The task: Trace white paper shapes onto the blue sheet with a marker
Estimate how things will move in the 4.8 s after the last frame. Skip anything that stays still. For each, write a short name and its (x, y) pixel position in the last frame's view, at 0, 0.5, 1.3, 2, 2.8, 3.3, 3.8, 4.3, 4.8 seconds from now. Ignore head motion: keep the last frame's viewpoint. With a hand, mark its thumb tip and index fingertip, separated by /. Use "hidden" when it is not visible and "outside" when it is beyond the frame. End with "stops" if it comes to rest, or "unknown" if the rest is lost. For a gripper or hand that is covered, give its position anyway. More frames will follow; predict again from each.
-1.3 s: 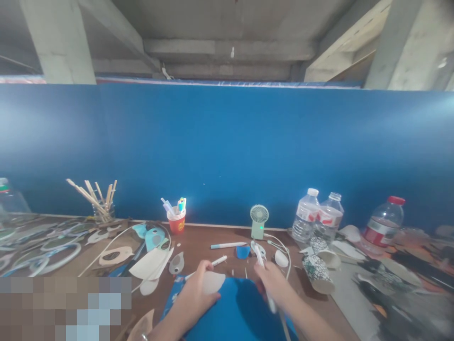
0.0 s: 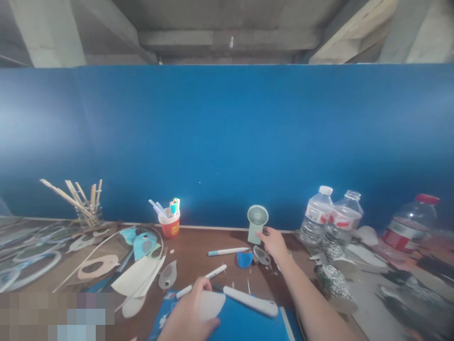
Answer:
white leaf-shaped paper template: (211, 305) (212, 305) (212, 305) (212, 306) (218, 319) outside outside outside outside
white hair straightener: (251, 302) (251, 302) (251, 302) (251, 302) (251, 302) (248, 301) (261, 283) stops
small green desk fan: (257, 222) (247, 221) (243, 220) (239, 219) (238, 223) stops
left hand: (206, 321)/(208, 296) (208, 320)/(209, 296) (207, 320)/(209, 296) (208, 323)/(209, 297) (217, 339)/(218, 304) outside/(227, 334) outside outside/(231, 333) (208, 324)/(221, 300)
right hand: (258, 232)/(259, 231) (248, 231)/(248, 228) (246, 231)/(245, 228) (240, 236)/(239, 227) (249, 229)/(248, 224) (253, 312)/(249, 306) (266, 289)/(262, 286) (263, 284)/(265, 300) (264, 283)/(272, 305)

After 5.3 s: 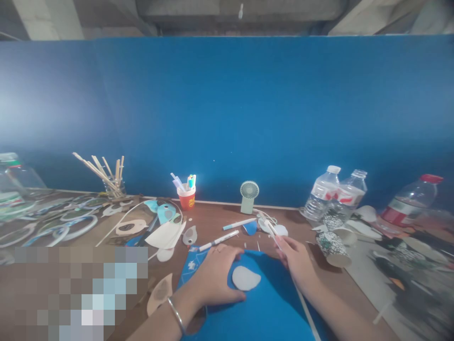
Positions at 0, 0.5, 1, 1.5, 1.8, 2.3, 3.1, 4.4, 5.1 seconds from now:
white hair straightener: (276, 240) (278, 235) (277, 236) (266, 243) (266, 244) (271, 247) stops
white marker: (219, 241) (219, 241) (219, 241) (219, 241) (219, 241) (232, 251) (233, 247) (234, 242) (264, 245)
left hand: (242, 290)/(243, 253) (241, 285)/(249, 253) (243, 279)/(240, 244) (200, 237)/(203, 237) (208, 253)/(208, 248) (217, 257)/(218, 258) (214, 249)/(217, 251) (215, 245)/(217, 249) (234, 253)/(236, 260)
right hand: (277, 235)/(277, 250) (280, 234)/(278, 246) (278, 234)/(278, 248) (269, 243)/(272, 256) (269, 242)/(271, 256) (275, 243)/(282, 259) (269, 229)/(266, 223) (261, 199)/(261, 197) (248, 245)/(249, 248)

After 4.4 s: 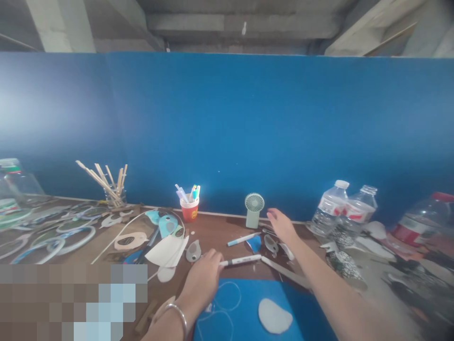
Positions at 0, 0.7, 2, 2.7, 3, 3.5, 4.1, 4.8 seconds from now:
white marker: (240, 260) (278, 267) (288, 256) stops
white marker cap: hidden (246, 277) outside hidden hidden hidden hidden hidden
smartphone in a white case: outside outside outside (105, 326) (109, 319) (108, 329) (125, 307) (129, 281)
left hand: (221, 263)/(224, 268) (244, 276)/(246, 283) outside/(231, 333) unknown
right hand: (268, 213)/(267, 210) (260, 267)/(260, 270) (271, 252)/(272, 260) stops

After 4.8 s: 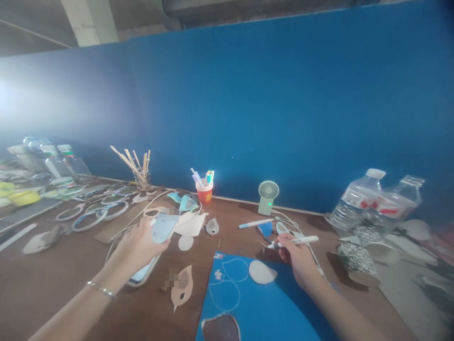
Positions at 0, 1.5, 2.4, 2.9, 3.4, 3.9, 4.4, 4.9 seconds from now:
white marker: (295, 242) (293, 243) (286, 245) (287, 234) (281, 236) (269, 238) (260, 234) (254, 237)
smartphone in a white case: (154, 244) (179, 226) stops
left hand: (166, 237)/(152, 227) (225, 275)/(222, 265) (267, 296)/(264, 303) (268, 303)/(264, 307) (273, 303)/(264, 305) (271, 301)/(265, 304) stops
right hand: (278, 238)/(279, 244) (276, 237)/(278, 245) (268, 244)/(267, 243) (272, 234)/(273, 242) (269, 240)/(268, 240) (262, 242)/(261, 249) (254, 240)/(256, 248) (250, 243)/(253, 251)

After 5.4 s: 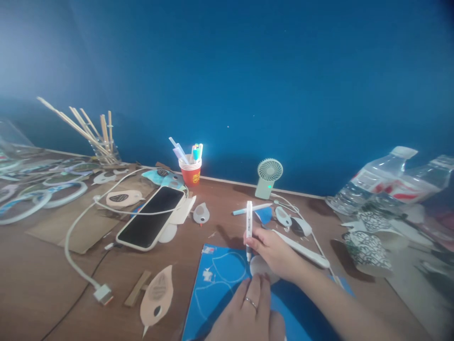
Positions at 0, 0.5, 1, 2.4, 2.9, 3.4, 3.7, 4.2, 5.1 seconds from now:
left hand: (270, 309)/(266, 317) (272, 310)/(267, 319) (272, 311)/(267, 319) (275, 312)/(267, 319) (274, 313)/(267, 319) (271, 313)/(266, 318) (270, 311)/(266, 317) (272, 313)/(266, 319) (266, 306)/(266, 304)
right hand: (245, 237)/(248, 247) (245, 237)/(247, 249) (245, 237)/(247, 248) (245, 240)/(247, 248) (246, 241)/(249, 251) (247, 241)/(248, 250) (244, 248)/(249, 260) (247, 242)/(248, 252) (252, 234)/(254, 243)

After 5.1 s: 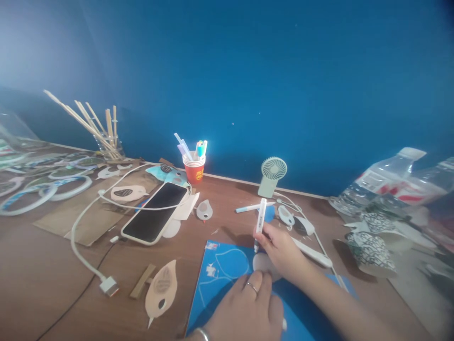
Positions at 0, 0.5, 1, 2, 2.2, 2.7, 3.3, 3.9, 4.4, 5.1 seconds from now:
white marker: (260, 224) (262, 225) (269, 222) (270, 224) (270, 224) (277, 225) (278, 226) (279, 228) (282, 226) (283, 226)
white marker cap: (284, 324) (282, 322) (279, 313) (279, 311) (279, 310) (276, 307) stops
left hand: (269, 301)/(269, 299) (268, 300)/(269, 296) (269, 301)/(267, 292) (270, 297)/(269, 285) stops
right hand: (256, 231)/(257, 241) (256, 232)/(257, 241) (265, 226)/(265, 236) (258, 234)/(263, 244) (258, 236)/(262, 246) (266, 234)/(273, 247) (267, 235)/(272, 247) (268, 236)/(269, 247) (274, 236)/(278, 248) (281, 241)/(284, 250)

